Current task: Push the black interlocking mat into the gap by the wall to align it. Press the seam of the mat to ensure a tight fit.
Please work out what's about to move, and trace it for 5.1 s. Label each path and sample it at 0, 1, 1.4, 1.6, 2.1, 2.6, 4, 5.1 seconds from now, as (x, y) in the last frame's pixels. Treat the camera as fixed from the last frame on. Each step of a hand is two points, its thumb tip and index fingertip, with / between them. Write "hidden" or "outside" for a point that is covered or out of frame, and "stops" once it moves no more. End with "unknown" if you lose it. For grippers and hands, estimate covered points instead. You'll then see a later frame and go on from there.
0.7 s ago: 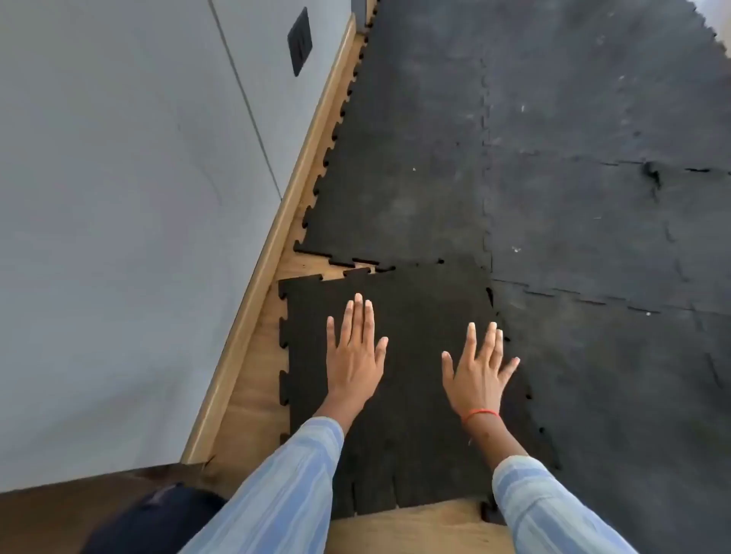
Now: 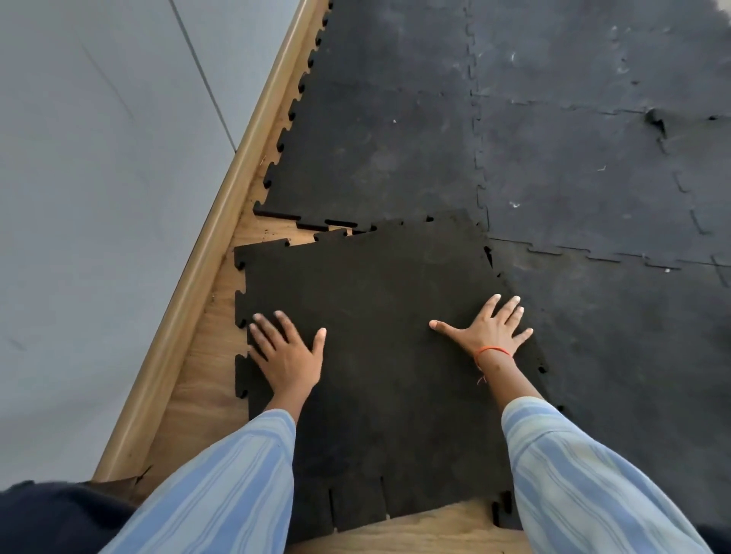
black interlocking floor mat tile: (383, 356) (379, 350) (372, 345) (358, 346) (358, 352) (353, 350) (357, 354) (358, 341)
left hand: (323, 331)/(277, 312) (285, 281)/(225, 293) (281, 262)/(220, 269) (288, 262)/(228, 263) (280, 292)/(225, 278) (333, 297)/(280, 273) (376, 309)/(344, 248) (361, 262)/(353, 235)
right hand: (431, 322)/(501, 296) (483, 282)/(511, 296) (494, 300)/(516, 305) (483, 320)/(501, 325) (478, 312)/(501, 317) (485, 325)/(502, 322) (443, 267)/(460, 241) (393, 262)/(398, 237)

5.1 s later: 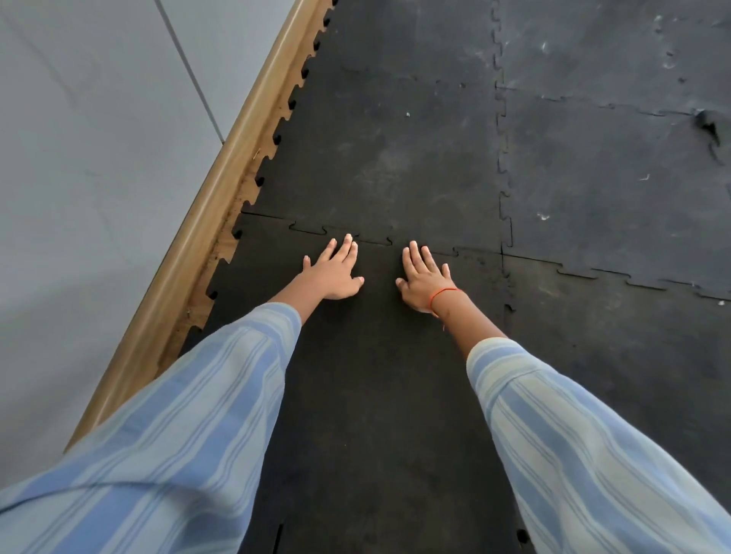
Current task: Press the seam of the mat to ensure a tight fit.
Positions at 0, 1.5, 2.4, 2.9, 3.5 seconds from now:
left hand: (362, 279)/(354, 245) (359, 334)/(325, 305) (385, 381)/(353, 348) (376, 393)/(357, 359) (350, 411)/(336, 385)
right hand: (399, 279)/(407, 250) (464, 372)/(510, 346) (474, 453)/(507, 425) (472, 486)/(497, 463) (452, 440)/(480, 418)

